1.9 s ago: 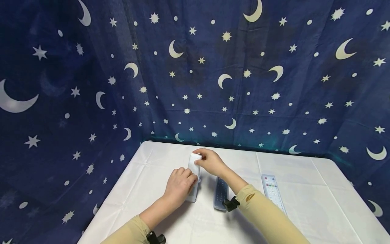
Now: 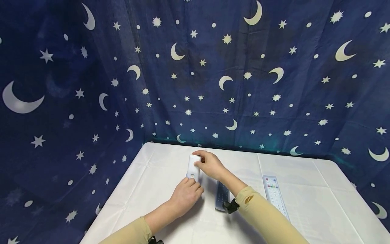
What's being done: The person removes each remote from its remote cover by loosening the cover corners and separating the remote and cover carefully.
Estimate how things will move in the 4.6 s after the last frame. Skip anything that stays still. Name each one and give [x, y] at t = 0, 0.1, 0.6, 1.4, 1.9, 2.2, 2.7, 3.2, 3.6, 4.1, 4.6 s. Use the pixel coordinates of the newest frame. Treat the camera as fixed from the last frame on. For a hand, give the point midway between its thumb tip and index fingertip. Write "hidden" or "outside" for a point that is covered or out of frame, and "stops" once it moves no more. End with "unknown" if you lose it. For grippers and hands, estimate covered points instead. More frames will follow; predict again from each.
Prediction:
translucent silicone remote cover: [193, 192] [193, 192] [192, 190] [192, 190] [192, 190] [193, 186] stops
left hand: [201, 192] [200, 192] [191, 181] [185, 178] [184, 179] [187, 180] [191, 179] [192, 183] [191, 184] [190, 188] [190, 190]
right hand: [194, 159] [194, 159] [194, 159] [195, 159] [196, 159] [198, 156] [200, 151] [201, 151] stops

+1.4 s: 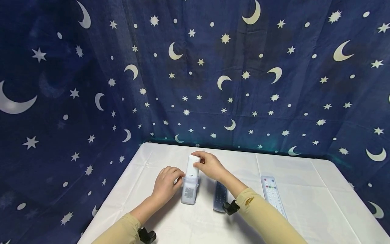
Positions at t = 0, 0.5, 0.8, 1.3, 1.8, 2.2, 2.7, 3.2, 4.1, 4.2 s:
white remote control: [191, 178] [192, 178] [193, 175] [194, 172] [197, 172] [196, 173] [197, 173] [197, 173] [198, 169] [198, 169]
translucent silicone remote cover: [190, 190] [190, 191] [191, 187] [193, 185] stops
left hand: [183, 179] [182, 179] [185, 180] [189, 179] [190, 184] [189, 185] [188, 189] stops
right hand: [193, 160] [194, 160] [196, 156] [198, 151] [199, 151] [200, 152] [201, 152] [201, 151] stops

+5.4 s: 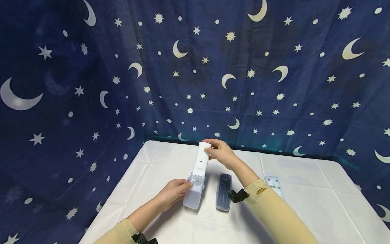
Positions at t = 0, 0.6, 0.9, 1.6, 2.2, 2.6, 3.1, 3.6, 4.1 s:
white remote control: [201, 167] [200, 169] [199, 170] [197, 171] [197, 173] stops
translucent silicone remote cover: [194, 192] [197, 195] [195, 197] [194, 198] [193, 200] stops
left hand: [194, 187] [196, 185] [197, 185] [197, 184] [199, 187] [199, 187] [200, 188] [203, 194] [201, 189]
right hand: [204, 146] [201, 149] [200, 150] [199, 151] [199, 153] [199, 154] stops

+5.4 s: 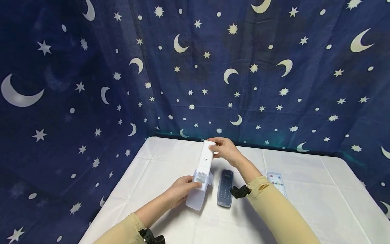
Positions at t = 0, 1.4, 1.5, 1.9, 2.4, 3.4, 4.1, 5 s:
white remote control: [205, 163] [202, 168] [201, 168] [201, 170] [201, 169] [202, 169] [201, 170] [200, 172]
translucent silicone remote cover: [198, 192] [198, 194] [197, 194] [196, 197] [197, 198] [197, 197] [199, 197] [198, 200]
right hand: [209, 145] [204, 150] [204, 150] [203, 151] [204, 150] [205, 150] [202, 150] [202, 153]

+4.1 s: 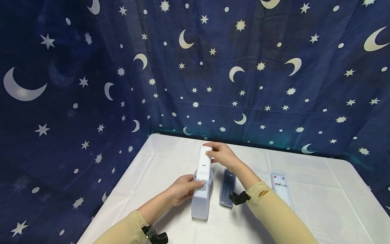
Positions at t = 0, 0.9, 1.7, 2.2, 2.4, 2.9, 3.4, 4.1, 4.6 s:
white remote control: [204, 169] [203, 171] [205, 167] [204, 165] [203, 167] [203, 166] [205, 165] [222, 145] [221, 151]
translucent silicone remote cover: [202, 196] [200, 199] [200, 197] [198, 196] [201, 196] [201, 196] [201, 197] [194, 198] [189, 191]
left hand: [205, 184] [203, 183] [203, 182] [202, 179] [202, 177] [202, 177] [203, 182] [195, 186] [188, 177]
right hand: [206, 149] [205, 152] [207, 148] [206, 147] [205, 147] [206, 149] [210, 146] [233, 129] [230, 135]

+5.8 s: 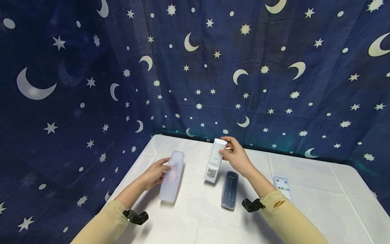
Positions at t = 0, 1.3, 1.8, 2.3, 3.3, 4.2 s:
white remote control: [215, 161] [198, 168] [200, 174] [200, 178] stops
left hand: [171, 164] [173, 164] [173, 164] [171, 164] [169, 161] [175, 155]
right hand: [222, 144] [200, 172] [195, 187] [193, 196] [197, 194] [219, 179]

